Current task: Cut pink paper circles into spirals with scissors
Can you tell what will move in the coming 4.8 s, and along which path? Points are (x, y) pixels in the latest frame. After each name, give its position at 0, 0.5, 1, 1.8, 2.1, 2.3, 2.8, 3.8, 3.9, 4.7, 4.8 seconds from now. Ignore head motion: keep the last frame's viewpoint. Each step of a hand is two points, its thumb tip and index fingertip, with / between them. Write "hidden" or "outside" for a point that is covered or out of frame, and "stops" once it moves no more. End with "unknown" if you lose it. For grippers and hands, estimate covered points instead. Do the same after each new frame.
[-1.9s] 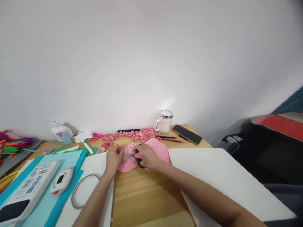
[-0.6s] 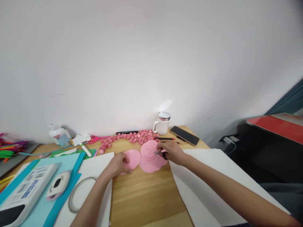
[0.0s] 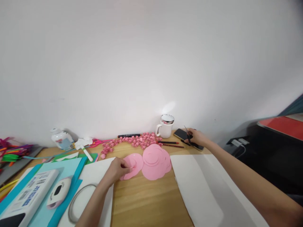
black-handled scissors: (188, 135) (189, 137) (190, 131) (179, 150) (152, 153) (152, 152) (144, 168) (147, 168) stops
pink paper circle: (133, 163) (132, 161) (131, 162) (125, 153) (132, 146) (135, 149) (126, 140) (134, 143) stops
left hand: (132, 170)/(125, 176) (132, 170)/(128, 174) (131, 168)/(125, 174) (123, 151)/(122, 154) (128, 150)/(125, 152) (137, 157)/(134, 161) (129, 152)/(130, 159) (141, 159)/(139, 171) (141, 159)/(139, 171) (142, 160)/(139, 173) (142, 160)/(139, 174)
right hand: (186, 141)/(187, 134) (185, 141)/(187, 135) (185, 133)/(190, 131) (170, 147)/(172, 143) (144, 153)/(146, 148) (142, 153)/(146, 147) (135, 177)/(138, 166) (136, 173)/(141, 169) (136, 173)/(142, 170) stops

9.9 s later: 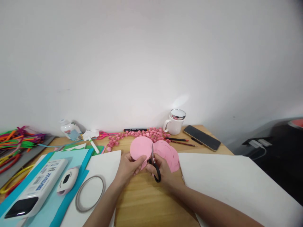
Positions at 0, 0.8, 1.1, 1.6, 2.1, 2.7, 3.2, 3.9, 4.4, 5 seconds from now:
black-handled scissors: (154, 163) (152, 163) (153, 163) (153, 163) (152, 163) (154, 163) (156, 161) (159, 158) (154, 162) (153, 162)
pink paper circle: (142, 149) (141, 149) (141, 149) (140, 148) (140, 146) (142, 148) (142, 146) (152, 142) (144, 147) (142, 151)
left hand: (146, 156)/(139, 170) (146, 156)/(139, 170) (145, 156)/(138, 169) (146, 154)/(137, 167) (144, 152)/(139, 165) (146, 155)/(138, 166) (145, 154)/(138, 163) (137, 162)/(136, 169) (145, 156)/(144, 155) (145, 153)/(144, 153)

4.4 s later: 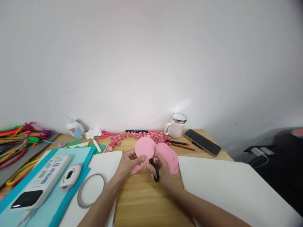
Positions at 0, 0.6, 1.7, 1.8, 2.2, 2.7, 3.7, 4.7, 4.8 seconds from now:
pink paper circle: (145, 148) (143, 152) (141, 153) (141, 153) (140, 151) (141, 153) (141, 151) stops
left hand: (146, 157)/(145, 156) (146, 154)/(145, 154) (145, 156)/(142, 160) (145, 155)/(142, 159) (146, 154)/(144, 161) (147, 158)/(143, 157) (147, 156)/(146, 164) stops
right hand: (145, 165)/(151, 164) (144, 169)/(151, 166) stops

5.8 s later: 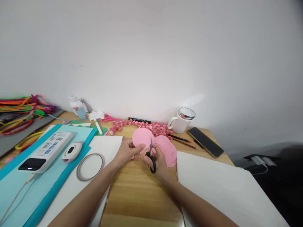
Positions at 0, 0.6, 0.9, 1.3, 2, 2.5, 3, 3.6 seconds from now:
left hand: (147, 145)/(139, 154) (146, 145)/(140, 151) (147, 147)/(140, 152) (147, 146)/(140, 152) (147, 146)/(141, 152) (147, 147)/(142, 152) (145, 143)/(142, 149) (146, 147)/(140, 151)

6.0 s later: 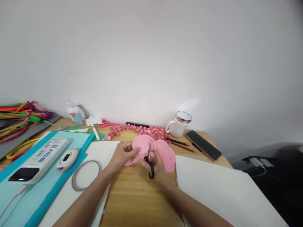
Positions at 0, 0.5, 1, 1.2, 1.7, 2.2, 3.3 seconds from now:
left hand: (141, 148)/(137, 155) (143, 149)/(138, 156) (144, 151)/(139, 157) (144, 150)/(138, 156) (143, 148)/(137, 155) (146, 152)/(143, 155) (144, 150)/(141, 155)

